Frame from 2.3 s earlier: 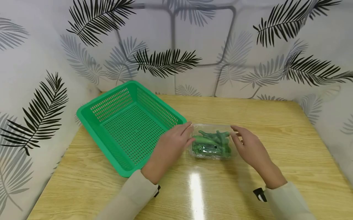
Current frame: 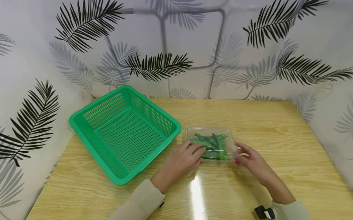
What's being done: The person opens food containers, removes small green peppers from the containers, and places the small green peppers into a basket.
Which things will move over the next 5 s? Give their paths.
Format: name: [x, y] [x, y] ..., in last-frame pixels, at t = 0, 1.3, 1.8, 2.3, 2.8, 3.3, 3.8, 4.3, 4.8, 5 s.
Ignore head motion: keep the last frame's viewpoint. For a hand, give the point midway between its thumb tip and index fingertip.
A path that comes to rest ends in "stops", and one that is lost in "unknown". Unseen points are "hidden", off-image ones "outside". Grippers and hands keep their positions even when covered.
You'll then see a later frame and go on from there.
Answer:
clear plastic clamshell container: [210, 145] [216, 147] [216, 147] [215, 147] [214, 145] [214, 142] stops
left hand: [203, 150] [205, 140] [207, 135] [206, 144] [201, 160] [199, 160] stops
right hand: [231, 145] [236, 148] [237, 139] [238, 131] [238, 126] [237, 118] [232, 108] [227, 106] [223, 112] [222, 115]

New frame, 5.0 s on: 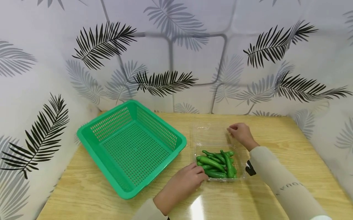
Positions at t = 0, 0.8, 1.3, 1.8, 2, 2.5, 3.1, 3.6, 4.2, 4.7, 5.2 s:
green plastic basket: [132, 149] [132, 149] [132, 149] [132, 149] [132, 149] [129, 146] [131, 149] [148, 164] [153, 165] [155, 163] [156, 162]
small green pepper: [230, 166] [230, 166] [230, 166] [230, 166] [230, 166] [228, 164] [227, 161] [227, 155] [217, 142] [182, 145] [171, 168]
left hand: [203, 173] [205, 173] [183, 156] [114, 141] [95, 139] [96, 142] [102, 142] [117, 141] [127, 138] [130, 135] [131, 135]
right hand: [225, 128] [225, 126] [221, 134] [226, 142] [226, 147] [223, 156] [222, 155] [223, 152] [214, 143] [182, 146] [172, 168]

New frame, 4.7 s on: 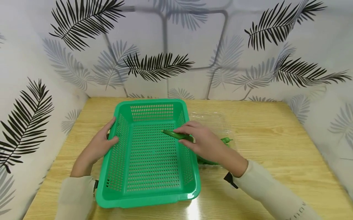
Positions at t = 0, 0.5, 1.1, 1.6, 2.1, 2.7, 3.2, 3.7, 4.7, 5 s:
small green pepper: [178, 136] [167, 159] [166, 181] [165, 188] [168, 187] stops
small green pepper: [221, 147] [221, 147] [221, 147] [221, 147] [221, 147] [221, 147] [221, 147] [219, 147] [218, 139] [204, 138]
right hand: [178, 136] [168, 158] [169, 176] [167, 183] [163, 173] [184, 150] [214, 139] [216, 143] [213, 137] [198, 137]

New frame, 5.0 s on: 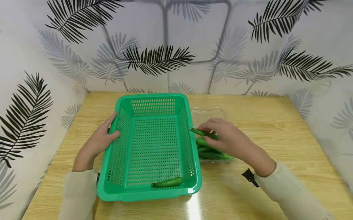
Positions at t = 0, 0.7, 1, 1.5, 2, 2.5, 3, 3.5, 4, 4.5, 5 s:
small green pepper: [205, 134] [169, 149] [166, 162] [166, 173] [166, 175] [171, 175] stops
small green pepper: [206, 144] [206, 144] [206, 144] [206, 144] [206, 144] [206, 144] [206, 144] [206, 144] [208, 144] [209, 143] [212, 133]
right hand: [200, 133] [168, 148] [166, 159] [167, 166] [167, 169] [169, 159] [192, 143] [212, 139] [207, 143] [208, 141] [212, 134]

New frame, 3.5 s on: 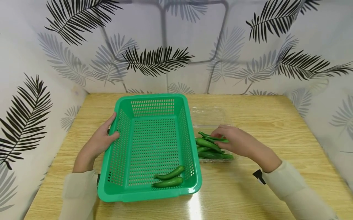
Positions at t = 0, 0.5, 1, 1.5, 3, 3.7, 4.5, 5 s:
small green pepper: [209, 144] [208, 144] [208, 143] [212, 133] [166, 160] [165, 165] stops
right hand: [211, 139] [207, 142] [207, 141] [211, 134] [167, 157] [168, 159] [181, 139] [206, 135]

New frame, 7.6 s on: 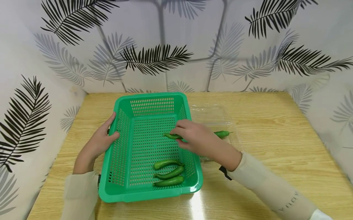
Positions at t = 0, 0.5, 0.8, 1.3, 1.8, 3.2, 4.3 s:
small green pepper: [176, 137] [163, 147] [164, 152] [166, 158] [166, 159] [171, 157] [171, 157]
small green pepper: [218, 134] [218, 134] [218, 134] [218, 134] [218, 134] [214, 134] [213, 127]
right hand: [175, 135] [164, 144] [165, 149] [167, 154] [164, 155] [211, 133] [212, 129]

